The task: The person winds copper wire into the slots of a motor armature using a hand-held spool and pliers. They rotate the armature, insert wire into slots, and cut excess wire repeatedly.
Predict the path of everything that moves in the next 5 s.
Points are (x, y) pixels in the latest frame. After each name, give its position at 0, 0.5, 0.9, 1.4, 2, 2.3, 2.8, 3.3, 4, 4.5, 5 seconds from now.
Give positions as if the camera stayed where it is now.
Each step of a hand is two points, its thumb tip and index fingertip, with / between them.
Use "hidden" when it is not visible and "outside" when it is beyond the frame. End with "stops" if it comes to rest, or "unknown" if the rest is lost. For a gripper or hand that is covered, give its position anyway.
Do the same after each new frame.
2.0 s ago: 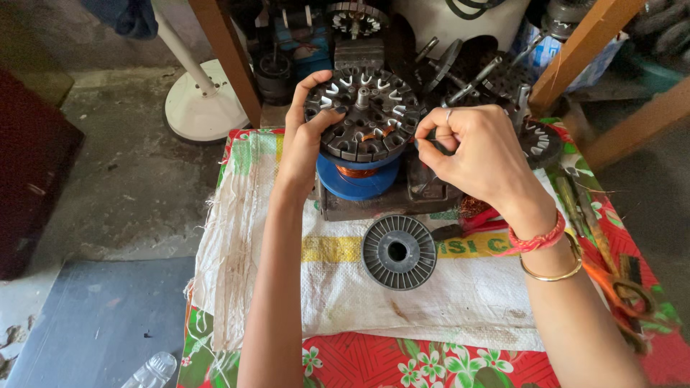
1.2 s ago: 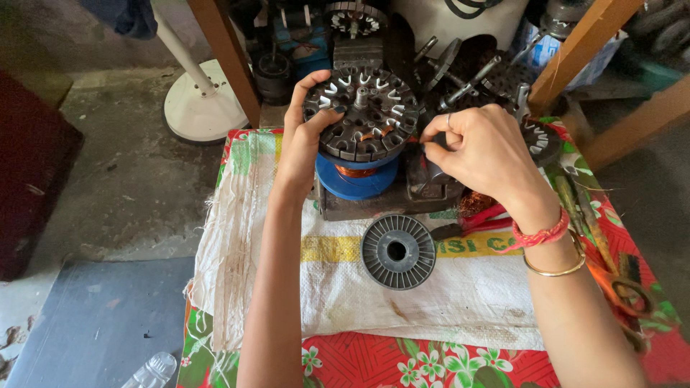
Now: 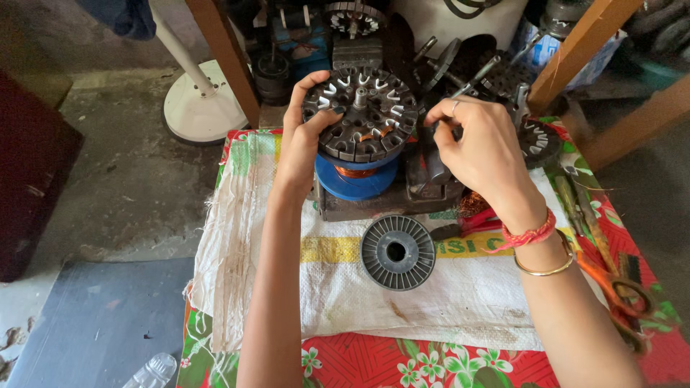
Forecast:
thin copper wire strand: (423, 126) (417, 126) (419, 113) (427, 103) (412, 105) (409, 111) (406, 124) (411, 140) (433, 110) (446, 100) (461, 93)
right hand: (440, 125)/(429, 113) (423, 133)/(425, 120) (429, 115)/(428, 110) (444, 99)/(444, 93) (428, 111)/(412, 91) (421, 117)/(411, 101) (421, 121)/(420, 113) (421, 145)/(430, 141) (445, 111)/(452, 111) (463, 93)/(467, 96) (480, 92)/(485, 80)

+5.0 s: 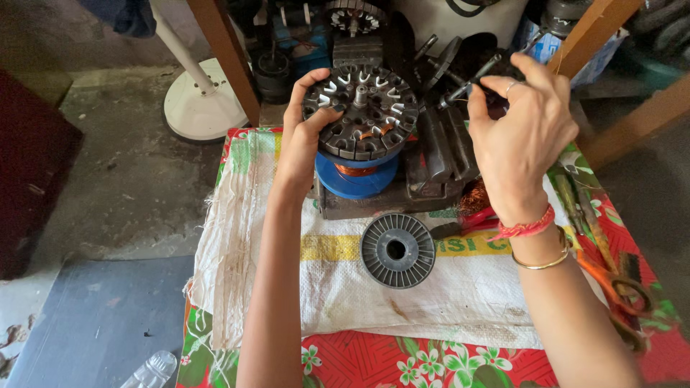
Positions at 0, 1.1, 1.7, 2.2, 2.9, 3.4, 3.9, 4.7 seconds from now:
thin copper wire strand: (461, 92) (418, 105) (420, 107) (416, 119) (409, 145) (416, 132) (421, 111) (414, 105)
right hand: (481, 90)/(486, 78) (436, 100)/(430, 102) (441, 100)/(430, 108) (427, 116)/(423, 134) (415, 152)/(415, 150) (425, 132)/(426, 135) (430, 116)/(431, 117) (439, 97)/(426, 99)

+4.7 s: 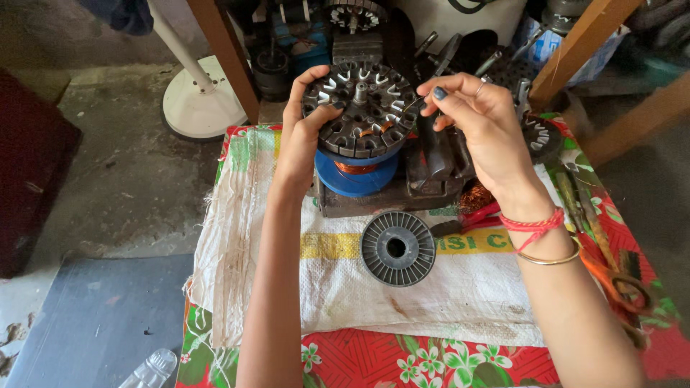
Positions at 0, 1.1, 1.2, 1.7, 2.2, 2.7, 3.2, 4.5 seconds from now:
thin copper wire strand: (414, 102) (415, 121) (415, 122) (411, 130) (420, 110) (419, 108) (414, 107) (428, 94)
right hand: (439, 94)/(426, 96) (425, 113)/(438, 140) (424, 117)/(436, 143) (422, 139)/(417, 134) (430, 114)/(430, 108) (430, 110)/(429, 108) (430, 107)/(428, 102) (453, 88)/(447, 95)

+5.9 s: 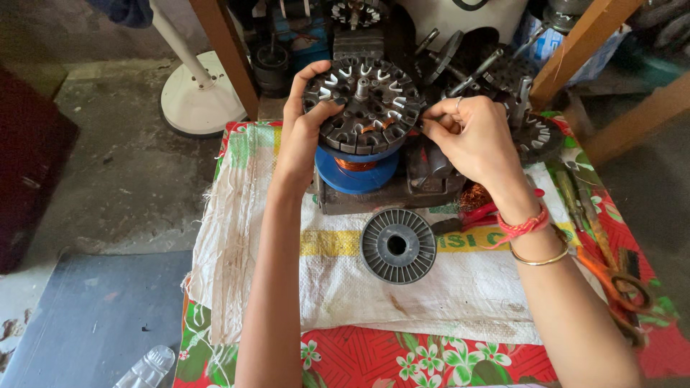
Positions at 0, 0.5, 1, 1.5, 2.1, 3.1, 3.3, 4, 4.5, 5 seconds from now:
thin copper wire strand: (418, 121) (422, 105) (419, 103) (425, 95) (422, 100) (411, 124) (410, 139) (420, 111) (421, 107) (428, 97)
right hand: (426, 124)/(424, 118) (432, 111)/(432, 110) (434, 100)/(435, 101) (439, 95)/(435, 95) (443, 93)/(435, 97) (423, 124)/(423, 120) (420, 142)/(419, 134) (435, 118)/(426, 112) (435, 109)/(428, 107) (453, 91)/(446, 89)

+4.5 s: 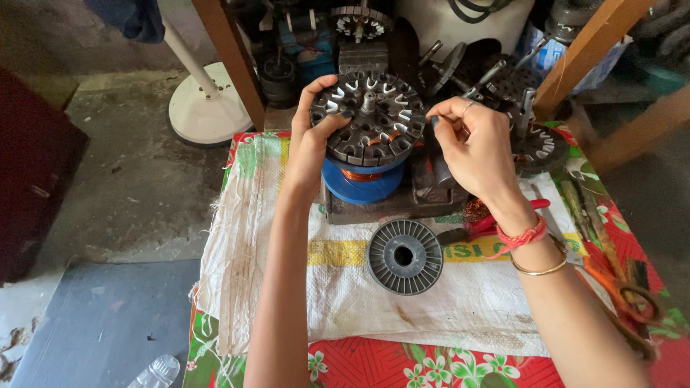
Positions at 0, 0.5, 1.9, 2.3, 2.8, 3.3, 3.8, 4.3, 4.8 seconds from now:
thin copper wire strand: (425, 117) (433, 107) (425, 135) (420, 140) (417, 148) (428, 120) (431, 114) (426, 111) (434, 109)
right hand: (439, 119)/(433, 117) (457, 102)/(450, 100) (440, 130)/(431, 137) (429, 147)/(428, 148) (428, 155)/(428, 154) (436, 124)/(437, 119) (443, 116)/(444, 112) (452, 102)/(444, 103) (454, 100)/(446, 104)

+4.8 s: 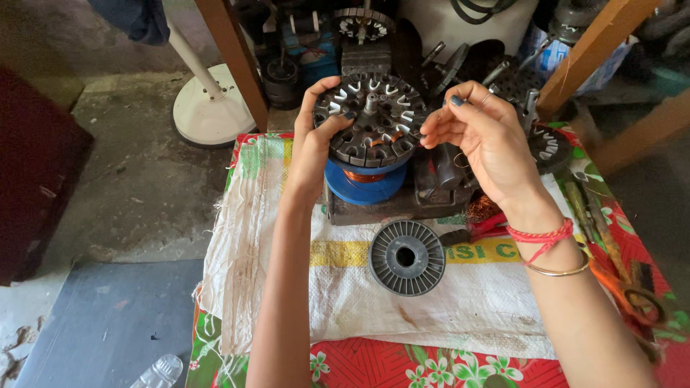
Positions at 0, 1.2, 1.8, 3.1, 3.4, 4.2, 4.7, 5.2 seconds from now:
grey spool of copper wire: (406, 258) (406, 258) (406, 258) (406, 258) (406, 258) (406, 258) (422, 261) (456, 125)
thin copper wire strand: (437, 110) (411, 155) (404, 144) (441, 132) (442, 129) (475, 102) (463, 110) hidden
left hand: (346, 120)/(340, 79) (345, 119)/(340, 80) (336, 111)/(337, 97) (322, 112)/(332, 107) (319, 110)/(332, 106) (432, 307)/(456, 203) (431, 290)/(431, 218) (387, 122)/(404, 90)
right hand: (457, 101)/(449, 105) (423, 163)/(419, 169) (410, 159)/(406, 173) (455, 142)/(450, 136) (460, 138)/(455, 127) (494, 108)/(488, 100) (482, 112)/(467, 107) (484, 88)/(444, 106)

